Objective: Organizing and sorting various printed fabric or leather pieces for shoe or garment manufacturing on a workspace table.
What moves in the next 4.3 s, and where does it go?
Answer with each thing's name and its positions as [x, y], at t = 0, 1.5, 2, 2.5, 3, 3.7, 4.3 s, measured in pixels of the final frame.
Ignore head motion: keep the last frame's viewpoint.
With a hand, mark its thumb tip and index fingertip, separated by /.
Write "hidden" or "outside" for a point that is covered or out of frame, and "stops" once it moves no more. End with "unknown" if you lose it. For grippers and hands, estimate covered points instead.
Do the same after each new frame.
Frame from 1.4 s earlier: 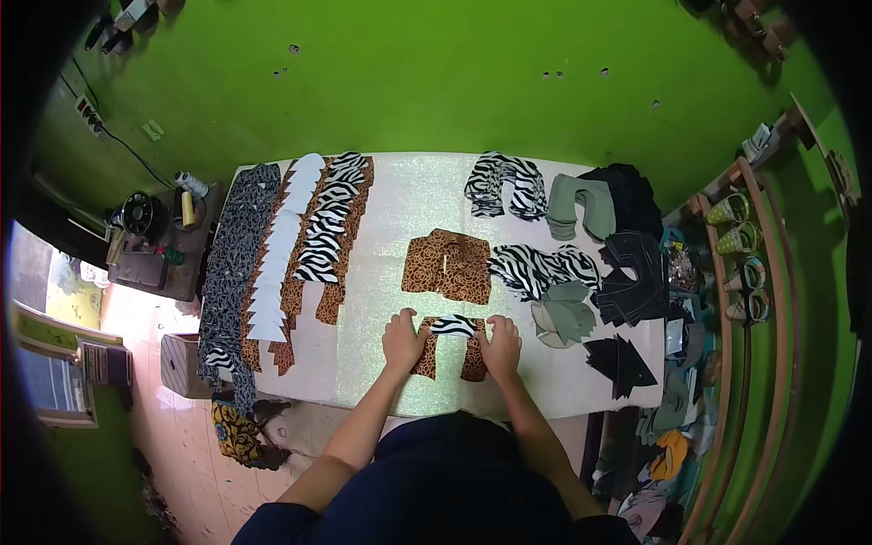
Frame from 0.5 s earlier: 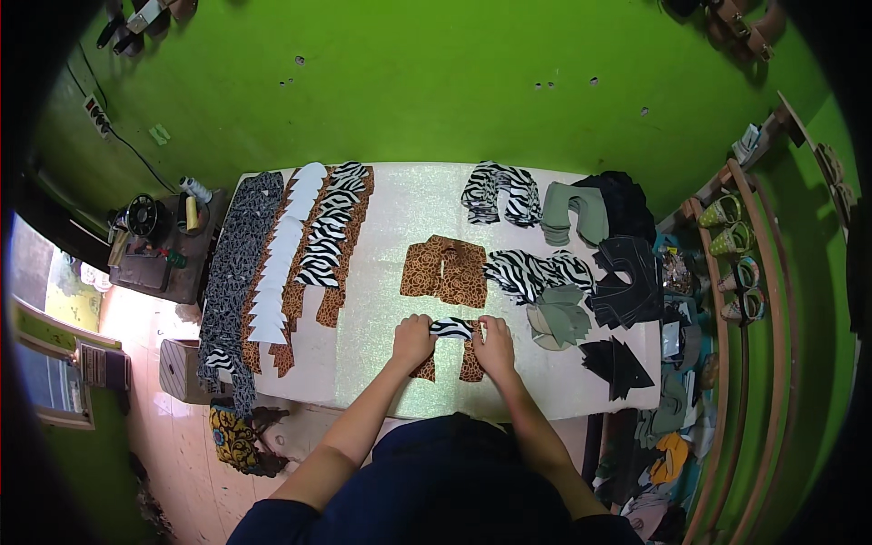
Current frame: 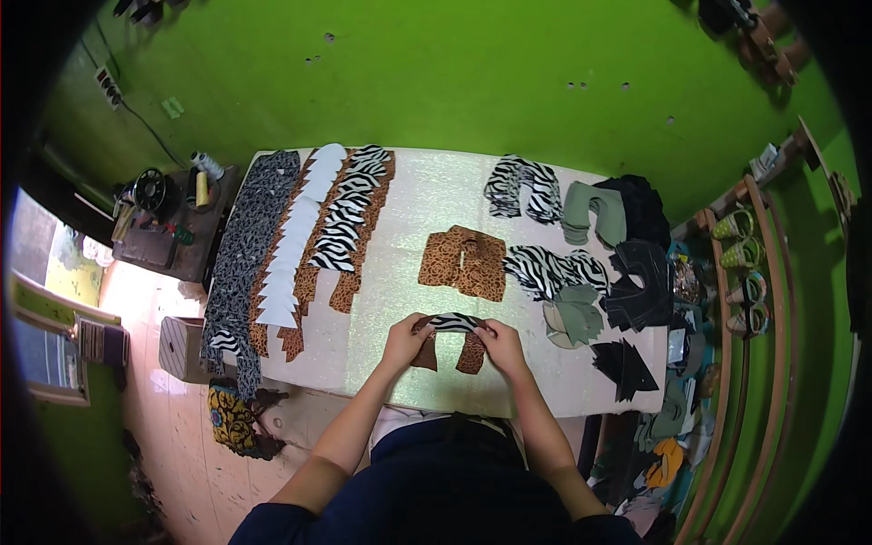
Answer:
leopard-print piece with zebra-print patch: [452, 324] [329, 269] stops
U-shaped leopard-print piece: [466, 245] [466, 245] [464, 244] [470, 244] [464, 278] [470, 317] [468, 322]
left hand: [433, 328]/[429, 322] [329, 304]/[334, 287] [381, 287]/[387, 274] [465, 249]/[466, 235] [439, 283]/[437, 277] [455, 316]/[451, 298] [497, 298]/[490, 294]
right hand: [475, 331]/[479, 330] [342, 304]/[349, 283] [435, 270]/[440, 250] [470, 252]/[472, 241] [480, 282]/[474, 276] [488, 319]/[487, 298] [533, 260]/[545, 239]

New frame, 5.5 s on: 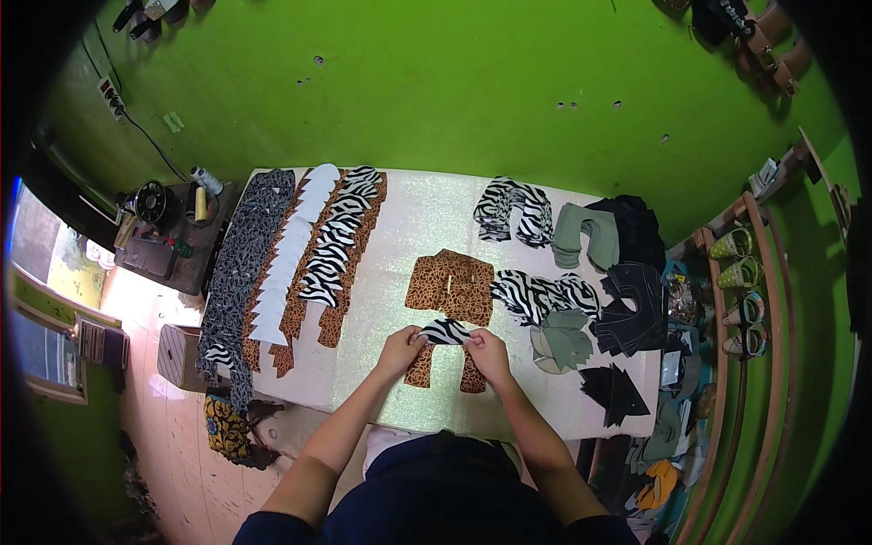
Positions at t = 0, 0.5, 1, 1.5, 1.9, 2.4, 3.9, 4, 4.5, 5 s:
U-shaped leopard-print piece: [446, 347] [446, 347] [449, 347] [450, 346] [447, 347] [450, 348] [286, 348] [282, 349] [305, 346] [317, 316]
small zebra-print piece: [446, 332] [448, 338] [451, 338] [454, 338] [449, 338] [452, 336] [309, 340] [301, 342] [316, 337] [324, 307]
left hand: [425, 339]/[422, 337] [431, 343]/[427, 335] [434, 344]/[430, 332] [429, 343]/[411, 315] [430, 344]/[420, 317] [428, 334]/[434, 323] [296, 341]/[297, 328] [291, 342]/[291, 329] [303, 339]/[302, 325] [307, 308]/[308, 297]
right hand: [464, 341]/[469, 335] [472, 348]/[475, 337] [472, 351]/[476, 344] [428, 365]/[439, 335] [453, 370]/[474, 340] unknown

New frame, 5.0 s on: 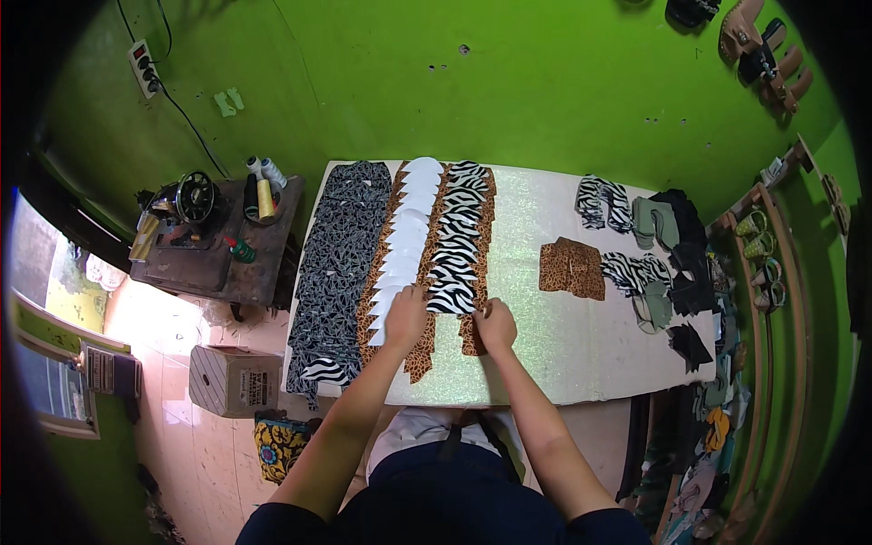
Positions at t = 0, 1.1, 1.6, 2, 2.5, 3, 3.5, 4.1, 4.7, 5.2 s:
U-shaped leopard-print piece: [572, 255] [565, 255] [564, 250] [571, 248] [575, 303] [569, 322] stops
small zebra-print piece: hidden hidden hidden hidden [619, 268] [620, 269] [606, 298] [579, 321] [569, 318] [576, 317]
left hand: [424, 305]/[422, 294] [541, 268]/[535, 255] [551, 262]/[545, 248] [565, 253]/[563, 244] [558, 300]/[552, 297] [554, 307]/[548, 296] [584, 314]/[575, 298] [563, 330]/[557, 330] [548, 324]/[542, 324] [547, 325]/[537, 304]
right hand: [475, 314]/[486, 306] [580, 275]/[580, 268] [573, 253]/[571, 243] [572, 249]/[572, 245] [594, 311]/[590, 303] [616, 287]/[622, 272] [600, 308]/[599, 301] [580, 333]/[574, 322] [574, 326]/[579, 319] [554, 347]/[557, 319]

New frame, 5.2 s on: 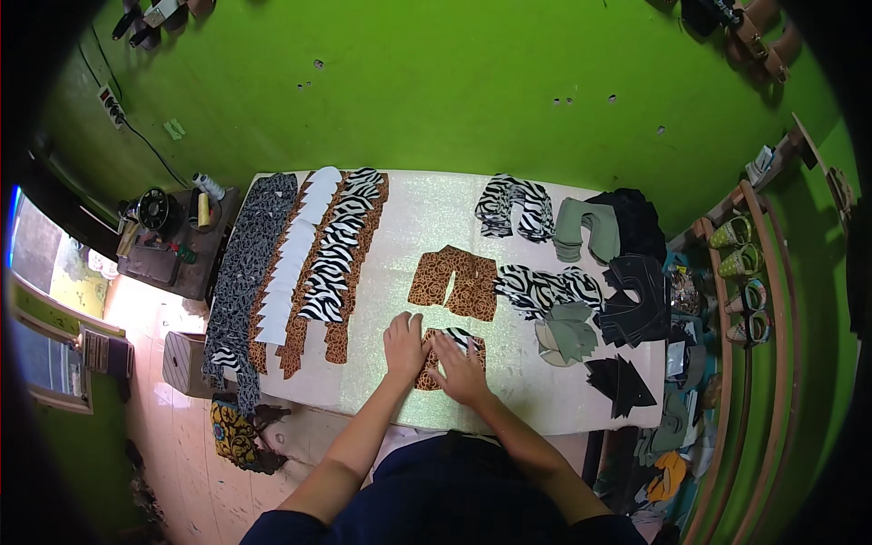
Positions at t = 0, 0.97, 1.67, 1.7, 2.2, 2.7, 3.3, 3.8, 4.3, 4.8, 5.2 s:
U-shaped leopard-print piece: [452, 346] [452, 347] [455, 346] [454, 345] [430, 352] [320, 337] [317, 331] stops
small zebra-print piece: [456, 338] [455, 338] [458, 338] [457, 337] [432, 345] [320, 325] stops
left hand: [432, 342]/[419, 318] [423, 347]/[427, 329] [430, 335]/[431, 329] [431, 335]/[432, 330] [412, 347]/[413, 341] [306, 330]/[305, 320] [306, 328]/[301, 313] [324, 353]/[322, 331] [390, 314]/[388, 299] [451, 272]/[456, 258] [445, 267]/[442, 257]
right hand: [432, 367]/[439, 337] [480, 349]/[491, 332] [480, 341]/[484, 337] [480, 342]/[484, 337] [457, 349]/[462, 347] [349, 337]/[352, 328] [352, 338]/[359, 327] [330, 351]/[339, 331] [459, 299]/[464, 299] [486, 276]/[488, 257] [483, 263]/[484, 257]

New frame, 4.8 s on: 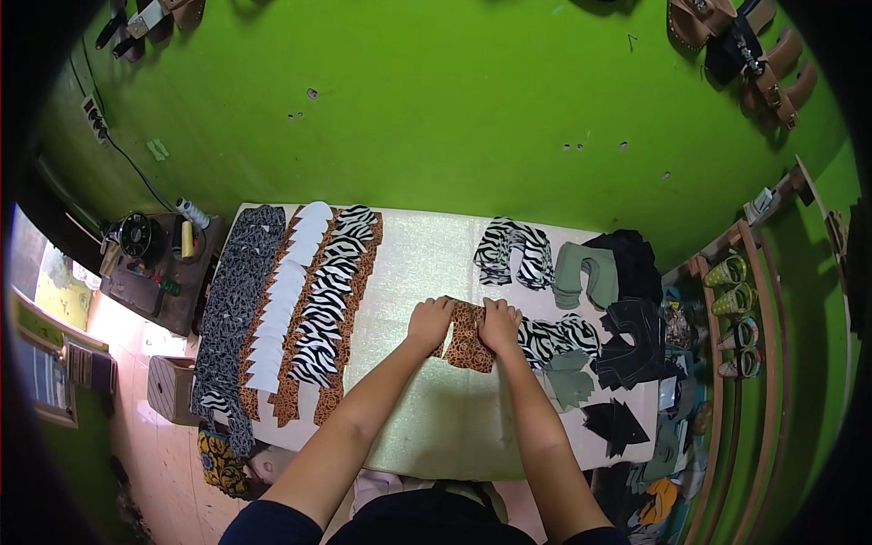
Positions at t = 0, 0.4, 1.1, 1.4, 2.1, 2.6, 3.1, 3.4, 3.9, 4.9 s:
U-shaped leopard-print piece: [465, 312] [460, 307] [446, 378] [454, 388] stops
small zebra-print piece: hidden hidden hidden [518, 335] [516, 333] [514, 345] [464, 367] [451, 370] [452, 379] [454, 380]
left hand: [447, 317]/[452, 302] [442, 313]/[439, 303] [429, 373]/[427, 364] [431, 388]/[425, 386] [477, 376]/[475, 365] [490, 376]/[487, 360] [442, 371]/[438, 367] [435, 378]/[429, 368] [435, 389]/[426, 380] [434, 390]/[429, 384]
right hand: [483, 320]/[485, 300] [481, 309]/[481, 302] [473, 385]/[470, 378] [481, 387]/[478, 382] [523, 339]/[540, 316] [519, 357]/[521, 350] [485, 373]/[485, 371] [472, 376]/[478, 371] [474, 386]/[476, 380] [481, 406]/[478, 389]

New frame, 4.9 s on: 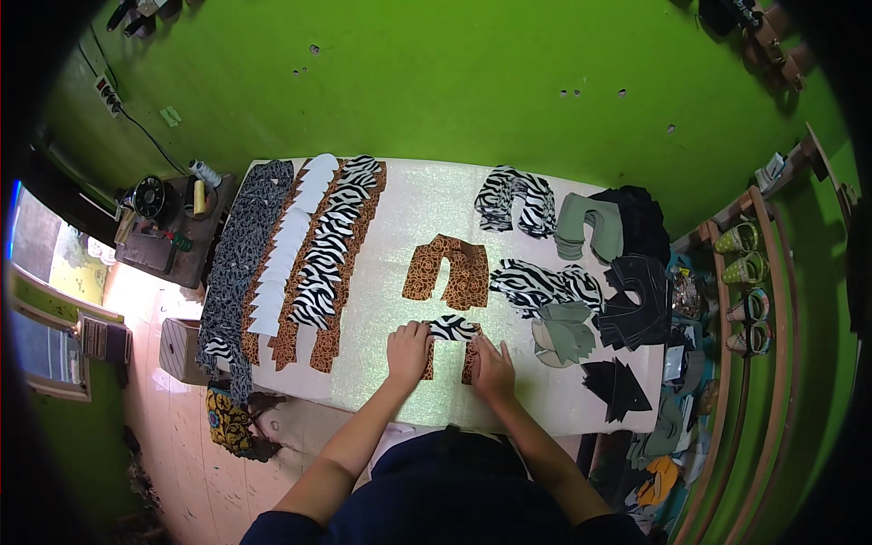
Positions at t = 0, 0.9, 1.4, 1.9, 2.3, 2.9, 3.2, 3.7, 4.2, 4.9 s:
U-shaped leopard-print piece: [450, 338] [454, 339] [402, 353] [318, 344] [313, 339] [313, 338] [304, 340] stops
small zebra-print piece: [451, 328] [459, 330] [405, 344] [321, 335] [315, 330] [314, 328] [306, 331] stops
U-shaped leopard-print piece: [448, 251] [448, 251] [448, 251] [448, 251] [448, 251] [448, 251] [455, 251] [463, 252] [456, 300] [463, 340]
left hand: [431, 338]/[426, 331] [434, 335]/[431, 332] [385, 346]/[380, 337] [302, 337]/[300, 328] [299, 335]/[297, 320] [324, 349]/[325, 330] [407, 298]/[412, 282] [457, 255]/[455, 248] [426, 298]/[426, 292] [480, 308]/[480, 301]
right hand: [479, 357]/[476, 340] [477, 349]/[485, 328] [425, 353]/[429, 348] [340, 345]/[349, 340] [337, 343]/[351, 329] [341, 344]/[345, 327] [447, 275]/[457, 256] [468, 254]/[471, 244] [481, 304]/[476, 294] [537, 283]/[550, 272]

